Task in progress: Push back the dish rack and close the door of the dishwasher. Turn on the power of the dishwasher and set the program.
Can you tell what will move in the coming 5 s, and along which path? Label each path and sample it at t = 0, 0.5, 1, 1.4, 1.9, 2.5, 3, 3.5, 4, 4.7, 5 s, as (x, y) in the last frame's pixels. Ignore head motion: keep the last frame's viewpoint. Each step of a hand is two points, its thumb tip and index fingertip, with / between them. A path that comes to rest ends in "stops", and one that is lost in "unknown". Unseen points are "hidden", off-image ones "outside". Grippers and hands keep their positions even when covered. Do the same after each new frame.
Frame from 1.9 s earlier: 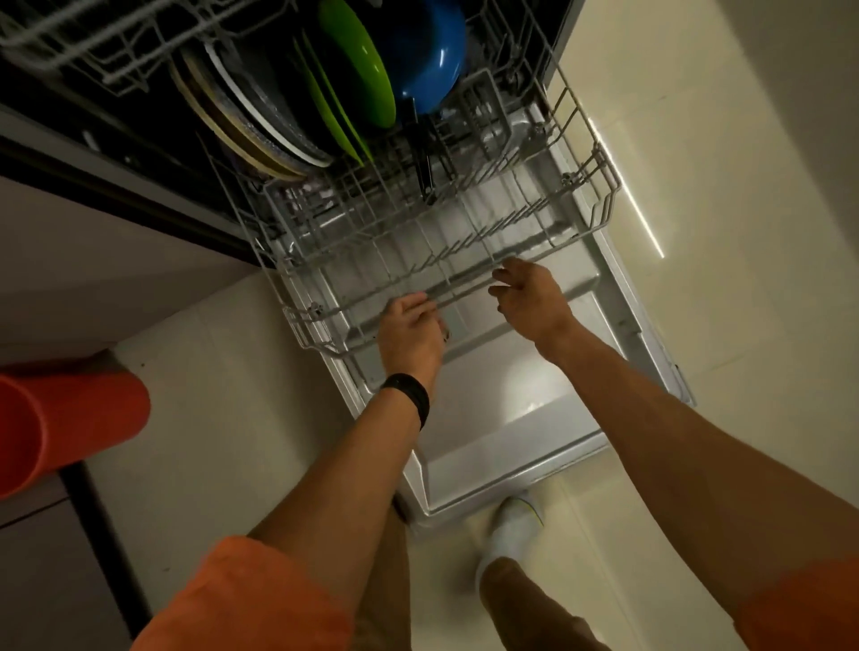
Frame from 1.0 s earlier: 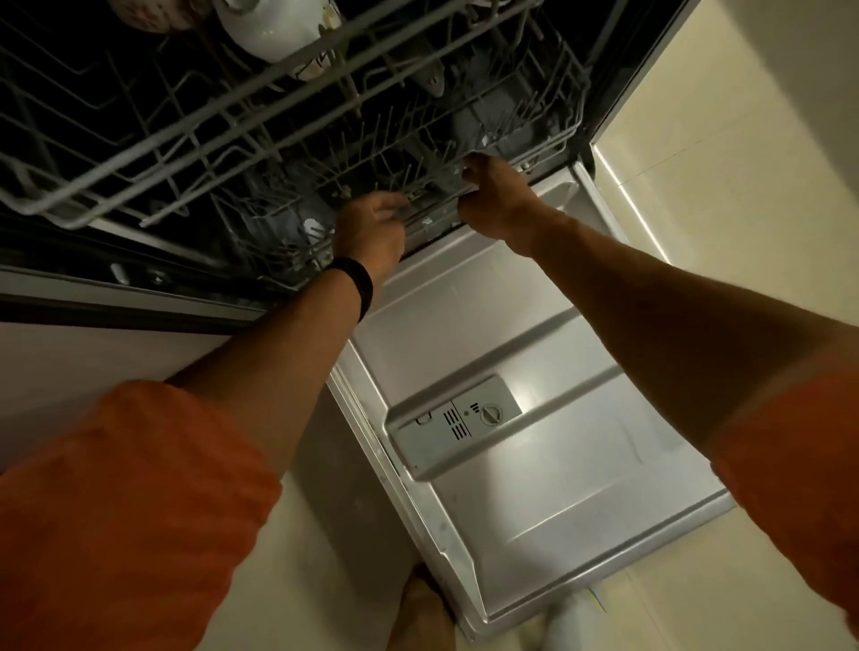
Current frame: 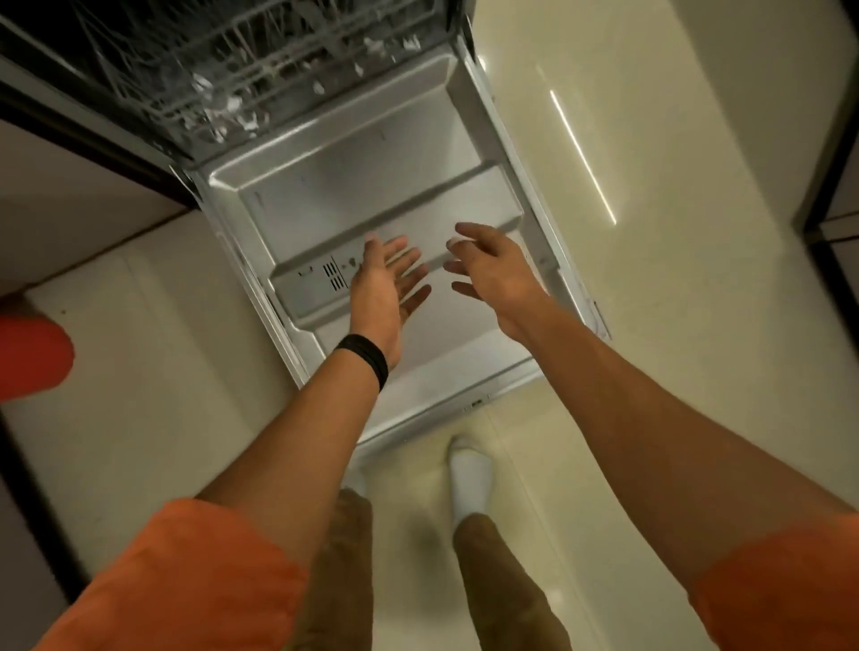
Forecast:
steel dishwasher door: (389, 248) (389, 248) (415, 295) (419, 287) (425, 268) (337, 93) outside outside outside outside outside
left hand: (373, 238)/(410, 242) (439, 442)/(461, 430) (422, 434)/(440, 418) (423, 431)/(439, 416) (407, 476)/(442, 450) (164, 368)/(240, 323) unknown
right hand: (455, 243)/(456, 230) (522, 381)/(503, 389) (535, 380)/(503, 386) (533, 371)/(498, 379) (594, 388)/(526, 400) outside/(520, 178) unknown

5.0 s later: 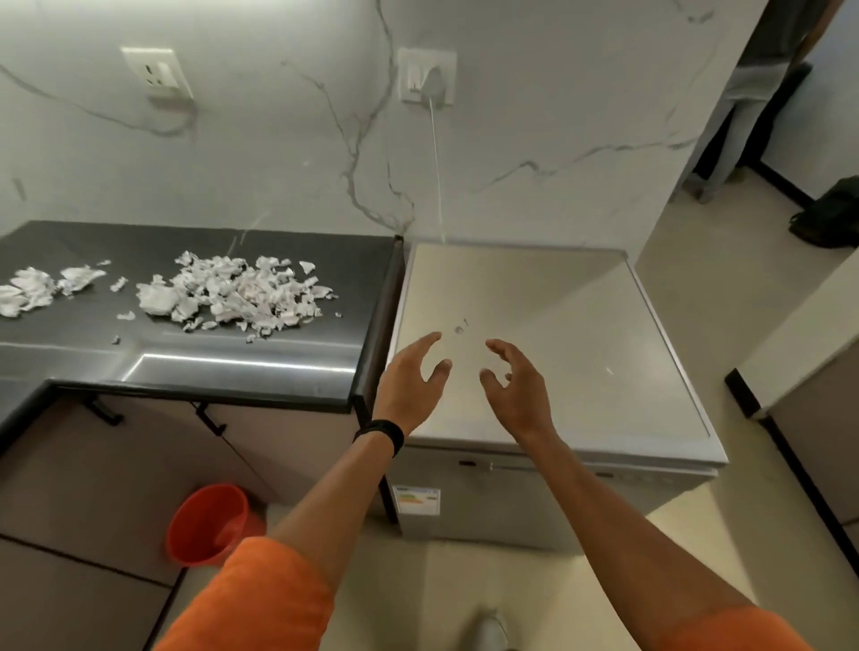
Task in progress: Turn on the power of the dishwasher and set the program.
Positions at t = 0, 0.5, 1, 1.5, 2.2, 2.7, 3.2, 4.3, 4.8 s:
left hand: (447, 361)/(438, 332) (413, 196)/(398, 164) (394, 114)/(379, 81) (391, 113)/(380, 82) (402, 175)/(395, 151) (416, 339)/(410, 309) (401, 475)/(401, 411) (409, 456)/(397, 413) (409, 460)/(396, 414)
right hand: (484, 372)/(488, 344) (436, 209)/(435, 181) (401, 133)/(401, 107) (394, 137)/(398, 111) (411, 209)/(418, 184) (447, 374)/(448, 349) (473, 498)/(475, 424) (465, 498)/(476, 425) (465, 498)/(476, 426)

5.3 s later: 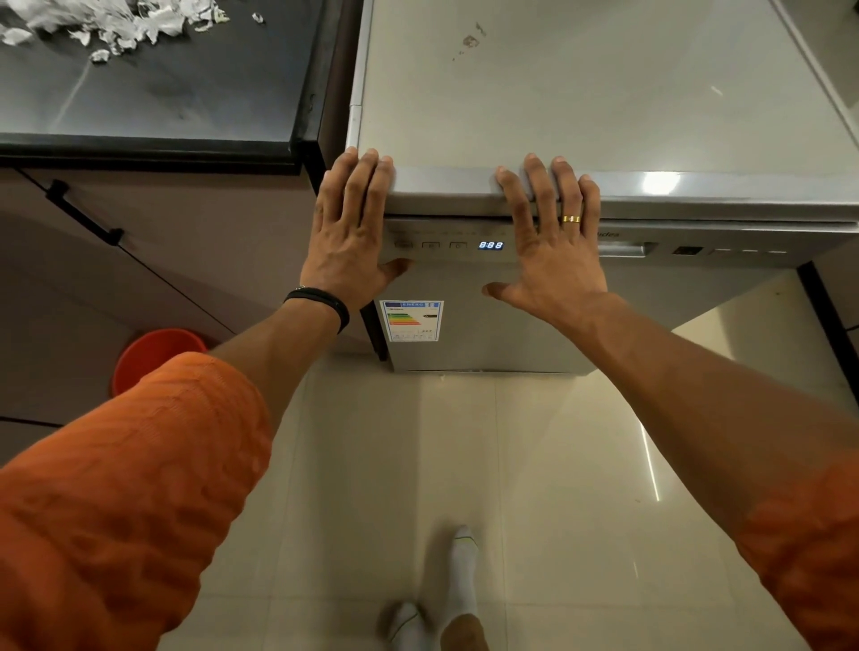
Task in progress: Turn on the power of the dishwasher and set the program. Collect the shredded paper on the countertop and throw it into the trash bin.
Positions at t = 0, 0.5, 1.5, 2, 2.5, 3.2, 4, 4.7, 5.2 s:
left hand: (407, 257)/(378, 161) (412, 257)/(377, 162) (420, 237)/(389, 149) (221, 108)/(196, 83) outside outside outside outside outside
right hand: (487, 289)/(512, 169) (485, 290)/(511, 171) (512, 240)/(506, 163) (304, 111)/(310, 56) outside outside outside outside outside

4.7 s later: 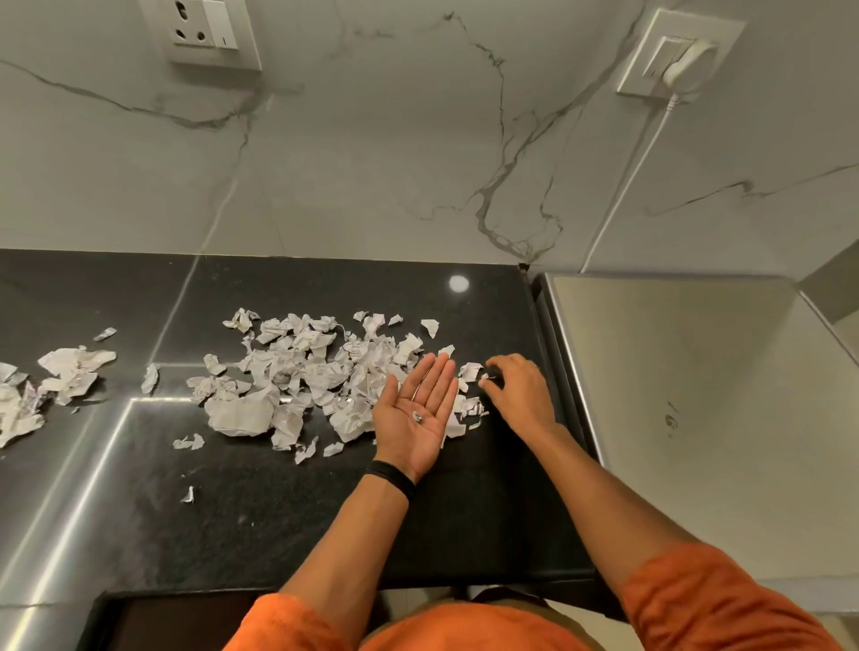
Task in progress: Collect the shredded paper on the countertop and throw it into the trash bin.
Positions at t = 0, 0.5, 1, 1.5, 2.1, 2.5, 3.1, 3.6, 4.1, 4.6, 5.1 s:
handful of white paper scraps: (417, 417) (426, 414) (438, 409) (415, 421) (430, 410) (404, 409) (405, 408) (406, 412) (387, 430) (343, 460) (339, 472)
left hand: (399, 377)/(439, 368) (407, 373)/(447, 366) (414, 374)/(446, 363) (398, 383)/(429, 367) (410, 380)/(439, 369) (394, 382)/(422, 370) (393, 381)/(421, 373) (398, 388)/(424, 376) (383, 402)/(410, 392) (335, 434)/(367, 418) (325, 443)/(359, 429)
right hand: (481, 381)/(488, 365) (485, 383)/(485, 381) (443, 404)/(440, 396) (475, 370)/(461, 358) (438, 392)/(435, 382) (457, 378)/(455, 368) (442, 369)/(434, 359) (414, 402)/(414, 379) (392, 418)/(387, 395) (409, 462)/(403, 443) (379, 462)/(376, 442)

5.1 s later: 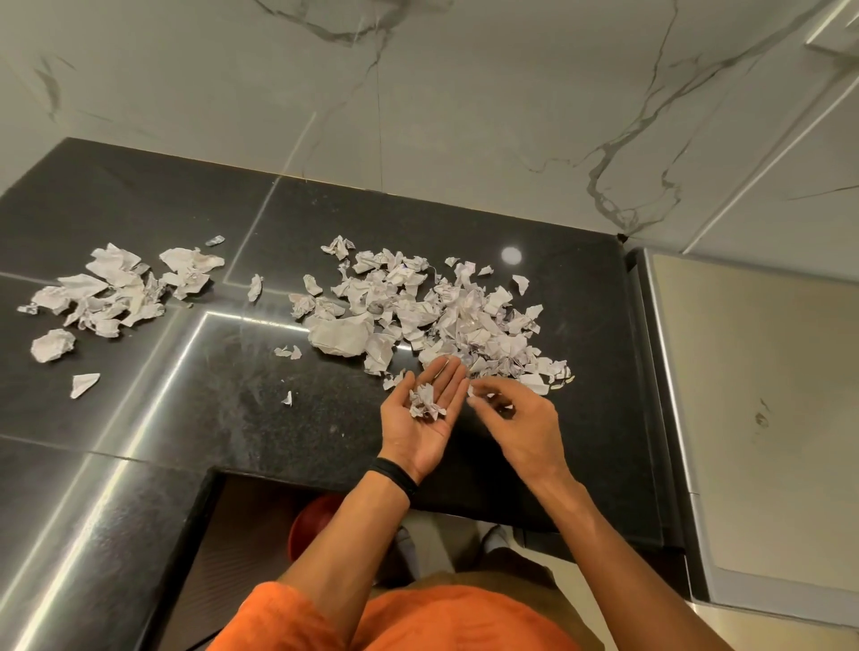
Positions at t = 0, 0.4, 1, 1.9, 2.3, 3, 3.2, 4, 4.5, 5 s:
handful of white paper scraps: (425, 404) (433, 403) (429, 409) (438, 407) (429, 411) (373, 414) (347, 423) (342, 425) (348, 420) (339, 420)
left hand: (416, 375)/(449, 368) (428, 376)/(462, 370) (425, 378)/(459, 372) (433, 379)/(466, 373) (423, 382)/(455, 377) (361, 388)/(393, 374) (335, 396)/(367, 380) (327, 400)/(358, 382) stops
right hand: (473, 400)/(473, 381) (500, 380)/(498, 367) (497, 406)/(494, 394) (509, 408)/(516, 395) (494, 396)/(497, 386) (428, 363)/(422, 355) (413, 387)/(401, 373) (391, 373)/(393, 363) (389, 369)/(392, 364) (387, 383)/(383, 370)

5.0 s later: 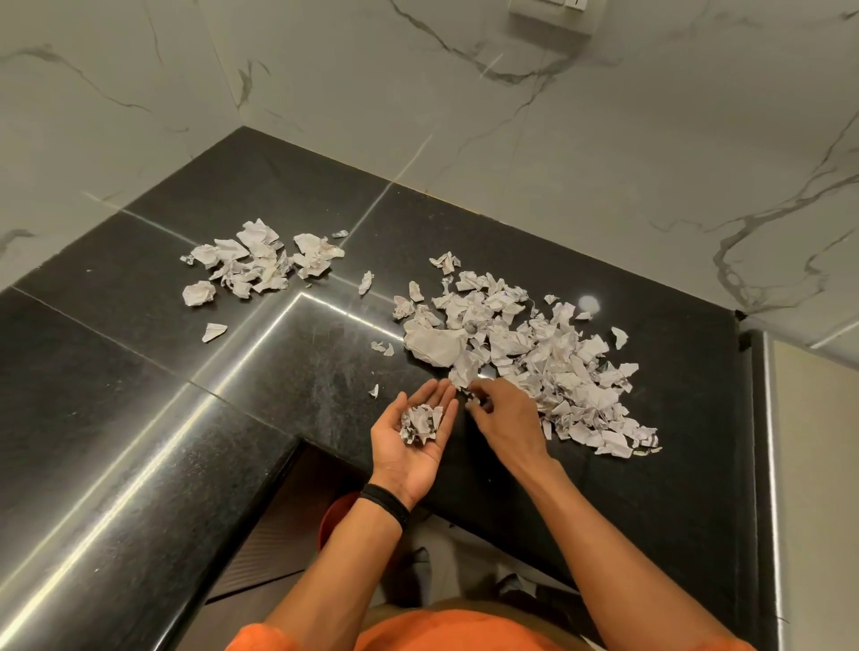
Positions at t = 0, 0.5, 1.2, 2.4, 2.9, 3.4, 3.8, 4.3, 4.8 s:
handful of white paper scraps: (420, 424) (421, 430) (316, 428) (317, 378) (325, 365) (321, 362) (331, 353) (312, 353) (319, 351)
left hand: (415, 396)/(443, 389) (407, 404)/(435, 392) (300, 402)/(328, 384) (305, 351)/(336, 343) (316, 341)/(344, 331) (306, 338)/(336, 327) (319, 331)/(345, 317) (299, 329)/(327, 317) (304, 331)/(332, 321)
right hand: (470, 402)/(468, 389) (440, 413)/(436, 405) (366, 395)/(358, 387) (357, 348)/(354, 337) (381, 333)/(374, 318) (357, 336)/(350, 327) (339, 320)/(327, 308) (363, 286)/(357, 287) (346, 313)/(341, 306)

